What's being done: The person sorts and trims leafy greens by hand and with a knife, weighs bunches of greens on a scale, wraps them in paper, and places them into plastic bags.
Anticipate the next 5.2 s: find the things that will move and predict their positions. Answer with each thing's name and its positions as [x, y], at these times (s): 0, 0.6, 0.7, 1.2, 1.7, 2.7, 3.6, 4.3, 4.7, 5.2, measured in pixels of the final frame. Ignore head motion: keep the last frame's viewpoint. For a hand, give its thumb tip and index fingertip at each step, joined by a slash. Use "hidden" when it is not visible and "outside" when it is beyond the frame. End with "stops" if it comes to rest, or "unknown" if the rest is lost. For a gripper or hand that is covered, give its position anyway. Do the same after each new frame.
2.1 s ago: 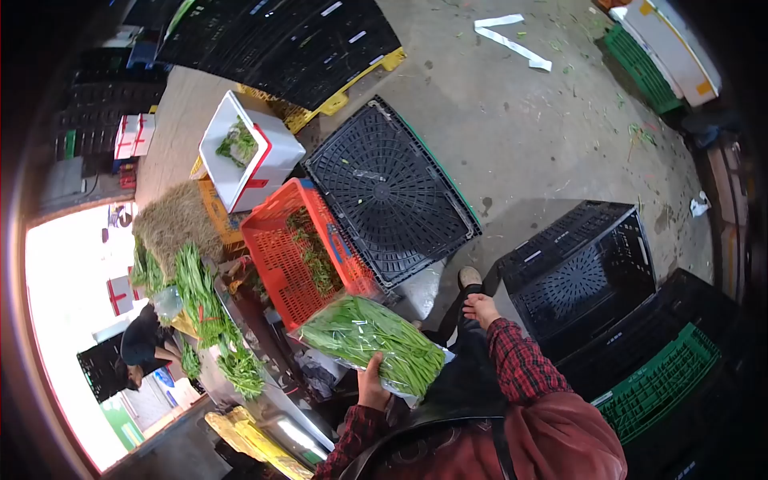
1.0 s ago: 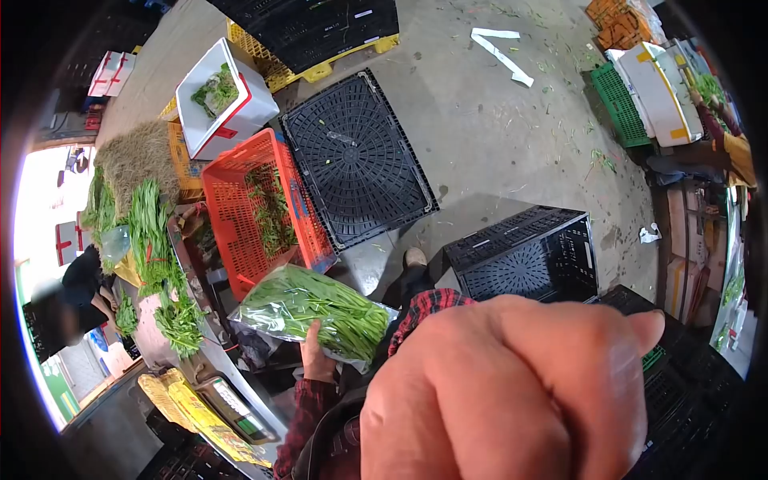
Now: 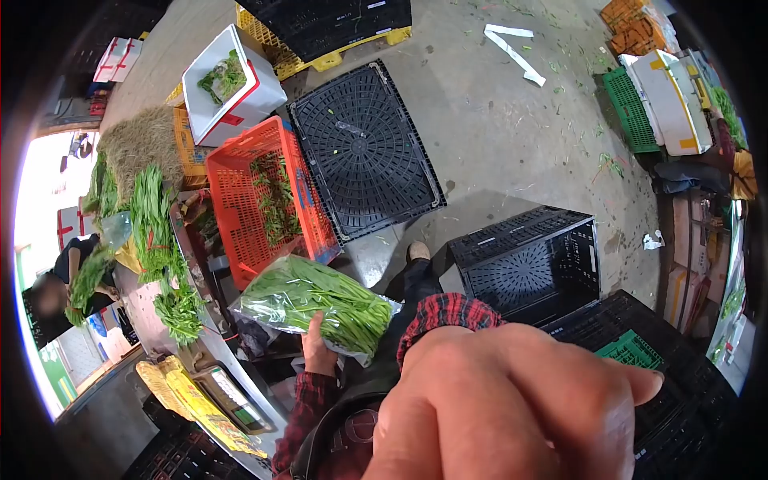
clear plastic bag of leafy greens: [316, 307] [299, 299] [283, 284] [294, 214] [306, 219] [304, 221] [301, 223] [302, 212] [273, 205] [332, 141]
black plastic crate: [365, 152] [365, 152] [365, 152] [365, 152] [360, 150] [359, 133] [373, 153] [365, 154] [333, 148] [333, 148]
left hand: [318, 314]/[318, 303] [306, 314]/[307, 301] [297, 307]/[298, 295] [302, 240]/[306, 232] [313, 249]/[313, 241] [312, 252]/[312, 247] [311, 256]/[307, 245] [314, 242]/[313, 236] [286, 248]/[287, 235] [318, 234]/[315, 222]
right hand: [636, 477]/outside [383, 178]/[363, 184] [400, 203]/[391, 204] [410, 185]/[410, 187] [406, 143]/[427, 139] [344, 178]/[348, 159] [429, 161]/[429, 154] [418, 151]/[425, 145] [326, 236]/[332, 203] [351, 157]/[355, 149]

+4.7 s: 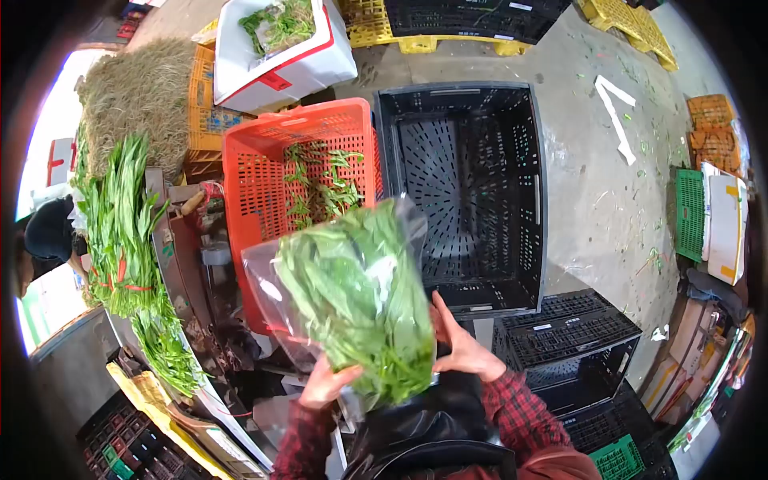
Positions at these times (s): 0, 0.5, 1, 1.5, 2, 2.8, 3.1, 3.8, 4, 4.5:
clear plastic bag of leafy greens: [354, 300] [425, 172] [403, 183] stops
loose bunch of leafy greens: [166, 352] [166, 352] [166, 352] [166, 352] [160, 356] [139, 370] [116, 345] [110, 314] [108, 351] [106, 374]
left hand: [361, 366]/[360, 337] [394, 324]/[390, 300] [350, 406]/[340, 386] [223, 466]/[208, 462] [208, 445]/[198, 447] [128, 401]/[126, 377] [103, 363]/[106, 342] [99, 351]/[106, 326] [85, 366]/[89, 344] [90, 407]/[85, 383]
right hand: [430, 364]/[435, 298] [445, 202]/[448, 188] [444, 228]/[467, 207] [443, 319]/[448, 311] [173, 385]/[147, 357] [152, 397]/[120, 391] [139, 398]/[90, 385] [116, 371]/[107, 340] [99, 398]/[92, 371] [121, 417]/[115, 397]

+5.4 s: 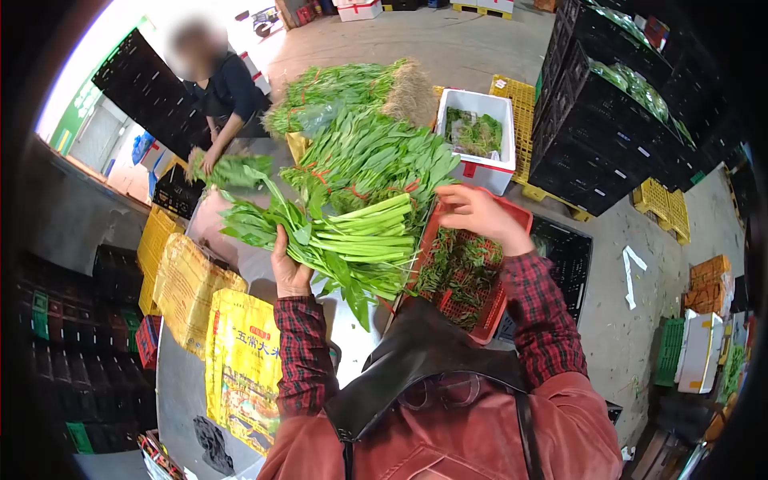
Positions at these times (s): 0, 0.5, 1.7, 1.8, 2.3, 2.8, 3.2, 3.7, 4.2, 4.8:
loose bunch of leafy greens: [322, 240] [330, 237] [311, 228] [319, 223] [320, 220] [313, 211] [338, 200] [316, 202] [318, 206] [346, 204]
left hand: [276, 227]/[292, 210] [288, 228]/[305, 212] [265, 227]/[279, 209] [268, 223]/[282, 205] [274, 220]/[288, 207] [259, 216]/[271, 199] [285, 203]/[296, 183] [262, 213]/[271, 191] [261, 217]/[273, 196] [283, 210]/[298, 189]
right hand: [444, 213]/[440, 194] [466, 192]/[458, 198] [476, 227]/[468, 214] [463, 222]/[460, 204] [463, 201]/[458, 197] [462, 197]/[457, 197] [409, 205]/[404, 198] [423, 203]/[421, 192] [438, 188]/[429, 198] [411, 207]/[405, 194]

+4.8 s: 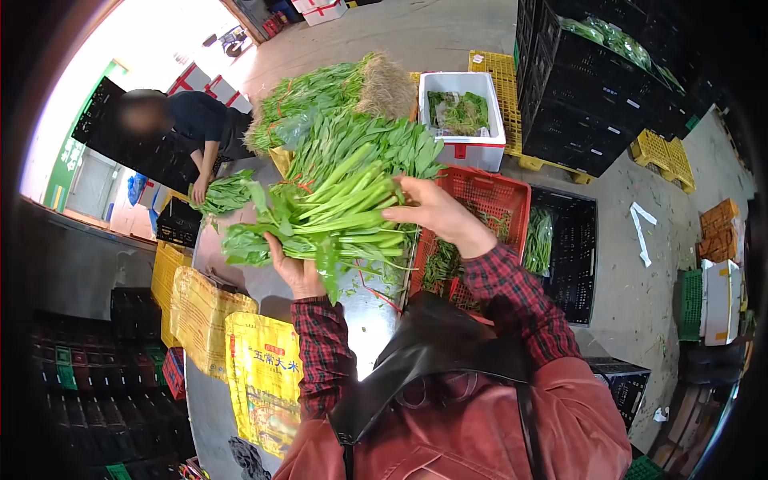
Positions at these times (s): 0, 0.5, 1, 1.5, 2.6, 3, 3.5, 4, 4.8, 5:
loose bunch of leafy greens: [318, 218] [307, 221] [306, 224] [318, 226] [299, 216] [237, 288] [230, 323] [260, 250] [352, 299] [345, 296]
left hand: [266, 232]/[277, 209] [256, 233]/[265, 211] [272, 222]/[284, 204] [274, 231]/[293, 212] [238, 228]/[249, 207] [210, 276]/[210, 274] [200, 313]/[204, 319] [240, 241]/[245, 219] [360, 323]/[374, 318] [350, 319]/[368, 313]
right hand: [385, 208]/[378, 195] [412, 201]/[410, 204] [382, 207]/[371, 188] [385, 223]/[381, 209] [395, 250]/[393, 246] [439, 232]/[434, 209] [409, 302]/[406, 302] [330, 335]/[313, 302] [377, 325]/[373, 312] [368, 320]/[364, 305]

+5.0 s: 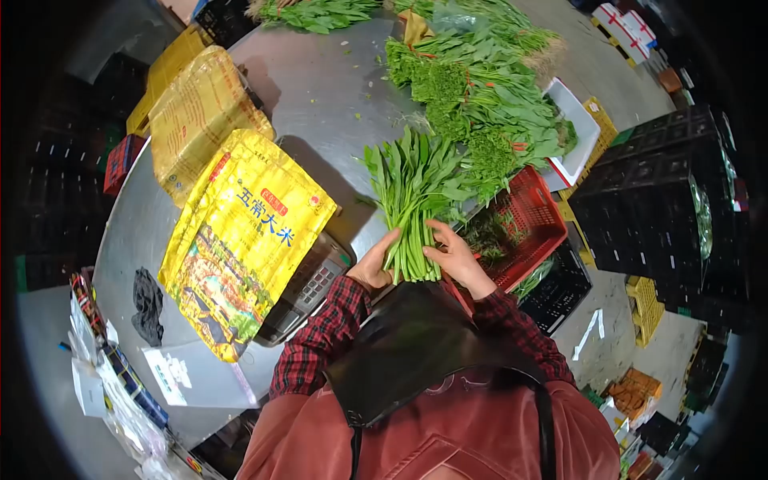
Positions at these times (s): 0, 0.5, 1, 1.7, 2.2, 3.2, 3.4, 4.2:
loose bunch of leafy greens: [412, 204] [424, 202] [418, 195] [411, 187] [247, 236] stops
left hand: [395, 229]/[415, 234] [431, 236]/[439, 238] [447, 238]/[445, 230] [424, 260]/[419, 246] [235, 308]/[214, 278] [281, 274]/[260, 248] [292, 264]/[274, 238] [341, 271]/[327, 245]
right hand: [426, 246]/[427, 228] [444, 252]/[444, 250] [491, 202]/[495, 187] [482, 140]/[486, 147] [482, 221]/[488, 217] [486, 86]/[488, 81] [481, 103]/[483, 101] [402, 212]/[400, 198]

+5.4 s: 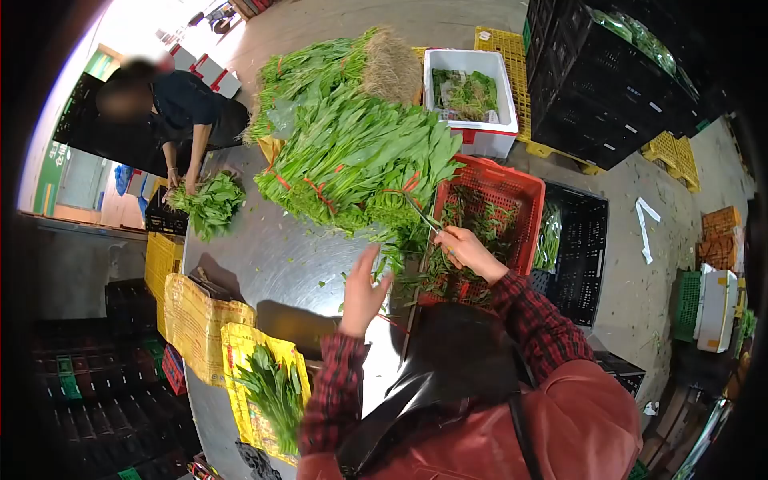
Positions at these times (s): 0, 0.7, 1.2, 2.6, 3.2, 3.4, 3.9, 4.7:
curved knife with wooden handle: [430, 222] [433, 219] [432, 157] [332, 195] [336, 305] [336, 305] [336, 305] [356, 302]
left hand: [390, 275]/[377, 247] [405, 212]/[394, 193] [405, 211]/[391, 189] [309, 199]/[299, 191] [343, 310]/[320, 294] [353, 345]/[341, 332] [351, 345]/[345, 331] [358, 325]/[356, 313]
right hand: [440, 234]/[441, 245] [435, 234]/[444, 239] [441, 180]/[451, 182] [356, 214]/[363, 211] [380, 284]/[374, 262] [430, 187]/[437, 182] [337, 190]/[318, 164] [369, 300]/[370, 291]

